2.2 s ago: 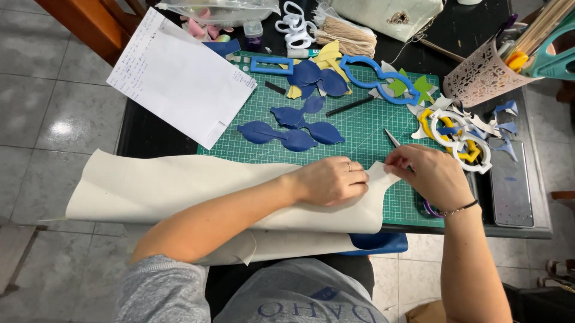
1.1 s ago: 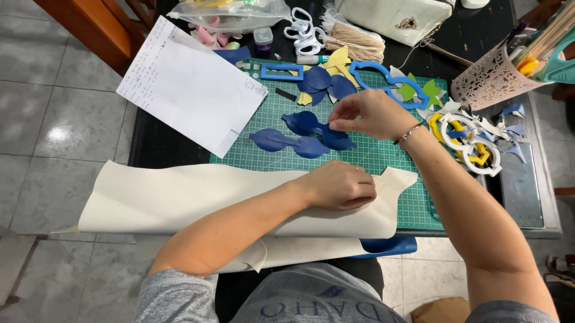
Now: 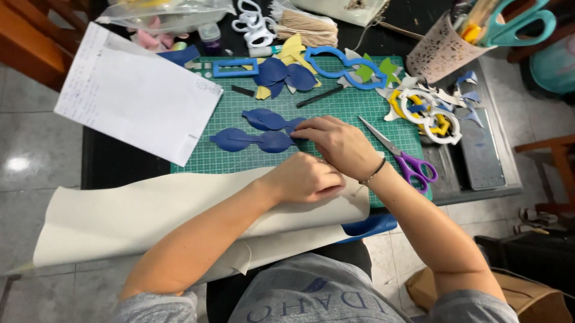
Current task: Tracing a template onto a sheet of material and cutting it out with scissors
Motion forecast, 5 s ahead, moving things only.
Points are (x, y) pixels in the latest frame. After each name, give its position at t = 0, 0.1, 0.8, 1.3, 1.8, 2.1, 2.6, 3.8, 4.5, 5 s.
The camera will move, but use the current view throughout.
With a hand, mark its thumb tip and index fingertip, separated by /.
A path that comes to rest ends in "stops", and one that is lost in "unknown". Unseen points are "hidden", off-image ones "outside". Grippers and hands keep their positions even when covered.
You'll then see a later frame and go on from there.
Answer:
large cream and yellow sheet: (202, 214) (201, 214) (202, 212) (206, 208) (209, 211) (206, 207) (206, 203) (211, 211) stops
black pen: (320, 96) (320, 96) (314, 100) (489, 131) (452, 137) (370, 110) (263, 53) (402, 159) stops
blue rectangular template: (235, 67) (235, 67) (235, 67) (235, 67) (235, 67) (235, 67) (234, 70) (358, 176) stops
left hand: (341, 190)/(335, 184) (339, 189)/(336, 183) (338, 180)/(341, 178) (337, 177)/(337, 178) (336, 175)/(335, 175) (336, 176)/(328, 179) (332, 157)/(335, 151) (349, 190)/(349, 165) (351, 193)/(346, 171) (349, 197)/(344, 173)
right hand: (317, 138)/(295, 135) (322, 137)/(296, 134) (332, 92)/(330, 89) (470, 94)/(457, 97) (427, 114)/(422, 112) (343, 101)/(340, 88) (250, 76)/(244, 57) (374, 181)/(370, 159) (372, 182)/(370, 161) (370, 185)/(369, 164)

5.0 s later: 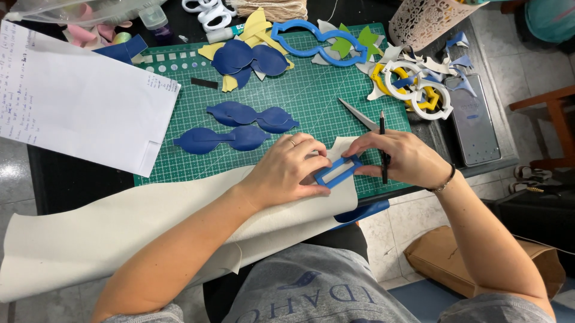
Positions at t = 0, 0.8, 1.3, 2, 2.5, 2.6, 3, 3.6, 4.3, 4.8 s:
large cream and yellow sheet: (180, 227) (179, 229) (175, 229) (174, 229) (173, 229) (173, 228) (173, 229) (176, 223) (182, 215) (181, 222)
black pen: (384, 147) (383, 150) (394, 159) (364, 187) (357, 174) (366, 168) (376, 164) (382, 143) (204, 60) (228, 77)
blue rectangular template: (338, 171) (340, 173) (336, 173) (336, 172) (334, 172) (335, 173) (336, 173) (338, 166) (174, 60) (182, 61)
left hand: (330, 191)/(324, 165) (329, 194)/(336, 163) (329, 194)/(335, 164) (328, 195)/(335, 164) (327, 194)/(335, 164) (328, 194)/(335, 164) (329, 193)/(335, 164) (330, 170)/(327, 153) (326, 166)/(319, 154) (332, 180)/(322, 145)
right hand: (353, 175)/(350, 154) (352, 176)/(350, 155) (370, 162)/(386, 160) (331, 182)/(349, 182) (337, 178)/(347, 174) (347, 169)/(358, 166) (354, 162)/(365, 163) (350, 171)/(349, 147) (205, 53)/(192, 40) (232, 77)/(231, 64)

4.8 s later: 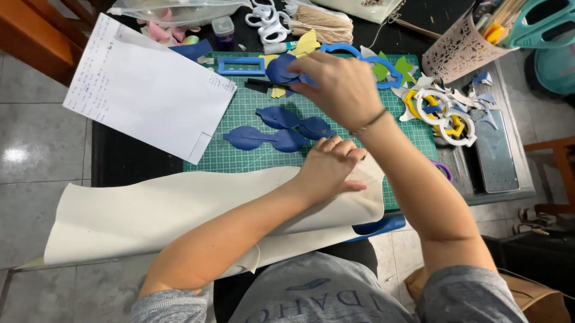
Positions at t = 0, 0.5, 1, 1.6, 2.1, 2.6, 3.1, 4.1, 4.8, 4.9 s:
purple-handled scissors: (438, 169) (438, 169) (498, 184) (462, 175) (450, 166) (448, 165) (437, 166) (404, 183) (367, 195) (362, 194)
left hand: (361, 190)/(357, 156) (367, 178)/(365, 167) (383, 168)/(378, 168) (384, 166)/(380, 168) (385, 166)/(383, 165) (386, 164)/(383, 166) (387, 166)/(386, 164) (390, 163)/(390, 161) (388, 161)/(390, 155) (387, 158)/(389, 154)
right hand: (291, 84)/(292, 73) (440, 170)/(437, 154) (487, 206)/(508, 192) (457, 208)/(443, 177) (449, 199)/(433, 169) (451, 198)/(449, 170) (443, 198)/(443, 170) (416, 211)/(432, 171) (397, 220)/(405, 177) (392, 217)/(380, 178)

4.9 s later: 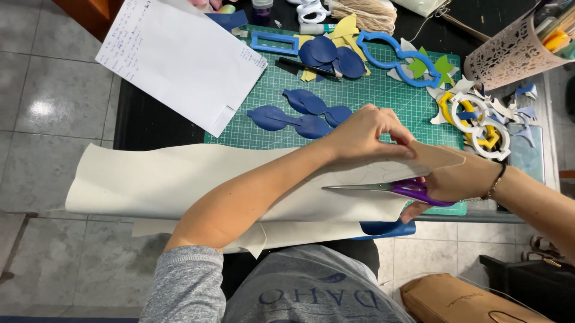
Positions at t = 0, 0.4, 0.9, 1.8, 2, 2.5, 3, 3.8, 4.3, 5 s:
large cream and yellow sheet: (234, 182) (228, 183) (214, 188) (217, 188) (213, 191) (204, 192) (201, 195) (209, 199) (222, 201) (259, 266)
purple-handled scissors: (390, 187) (379, 186) (366, 184) (356, 200) (353, 202) (342, 201) (317, 206) (304, 199) (313, 204) (433, 249)
left hand: (416, 157)/(416, 153) (415, 152)/(413, 153) (417, 144)/(407, 151) (337, 170)/(334, 169) (365, 163)/(367, 160) (369, 155)/(373, 149) (367, 148)/(369, 145) (371, 139)/(364, 135) (385, 158)/(382, 159) (425, 205)/(430, 192)
right hand: (407, 219)/(399, 179) (395, 221)/(394, 189) (378, 221)/(389, 201) (360, 232)/(369, 205) (356, 237)/(359, 206) (333, 236)/(365, 222) (297, 234)/(326, 233) (279, 214)/(299, 220) (288, 220)/(311, 226) (407, 246)/(424, 251)

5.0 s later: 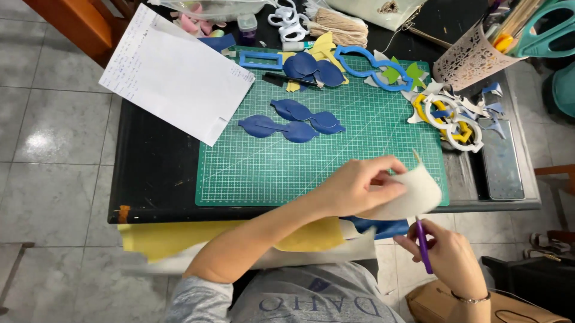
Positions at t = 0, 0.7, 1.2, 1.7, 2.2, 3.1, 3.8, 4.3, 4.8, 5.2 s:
small cream piece with traced outlines: (406, 196) (341, 152) (356, 153) (359, 138) (364, 139) (364, 141) (361, 141) (343, 161) stops
purple-handled scissors: (421, 240) (387, 196) (423, 174) (369, 218) (370, 211) (369, 211) (372, 211) stops
left hand: (402, 192)/(407, 181) (340, 142)/(339, 131) (349, 188)/(343, 149) (361, 175)/(342, 150) (367, 180)/(352, 141) (367, 180)/(350, 148) (369, 182)/(350, 143) (376, 184)/(353, 141) (373, 184)/(353, 144) (368, 181)/(351, 136)
right hand: (397, 239)/(414, 243) (346, 211)/(363, 214) (371, 188)/(391, 194) (363, 256)/(354, 241) (359, 248)/(353, 228) (356, 244)/(361, 233) (359, 244)/(357, 232) (363, 239)/(348, 226) (365, 242)/(352, 227) (363, 241)/(353, 233)

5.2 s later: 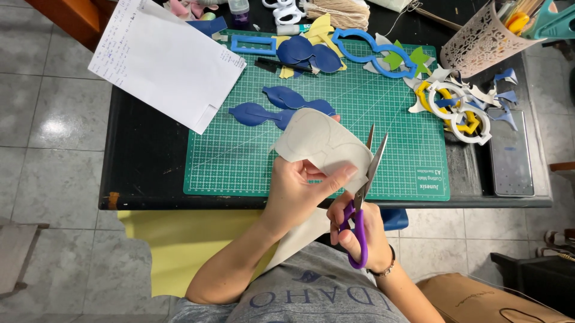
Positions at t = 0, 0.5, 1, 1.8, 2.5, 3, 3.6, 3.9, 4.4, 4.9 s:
small cream piece with traced outlines: (324, 146) (325, 147) (332, 139) (334, 136) (338, 136) (348, 141) (351, 144) (355, 143) (367, 141) (369, 140)
purple-handled scissors: (359, 199) (363, 198) (364, 201) (366, 204) (367, 205) (368, 206) (372, 214) (373, 213) (377, 206) (378, 207)
left hand: (352, 171)/(337, 123) (353, 175)/(338, 121) (351, 176)/(325, 153) (346, 175)/(327, 129) (349, 178)/(329, 120) (354, 182)/(338, 132) (350, 185)/(342, 121) (353, 181)/(344, 122) (364, 179)/(353, 130) (363, 180)/(348, 136)
right hand: (344, 234)/(339, 225) (349, 234)/(346, 224) (351, 238)/(345, 226) (350, 237)/(353, 234) (358, 241)/(356, 234) (362, 248)/(355, 232) (368, 253)/(367, 244) (370, 252)/(367, 241) (374, 249)/(368, 235) (377, 247)/(375, 235)

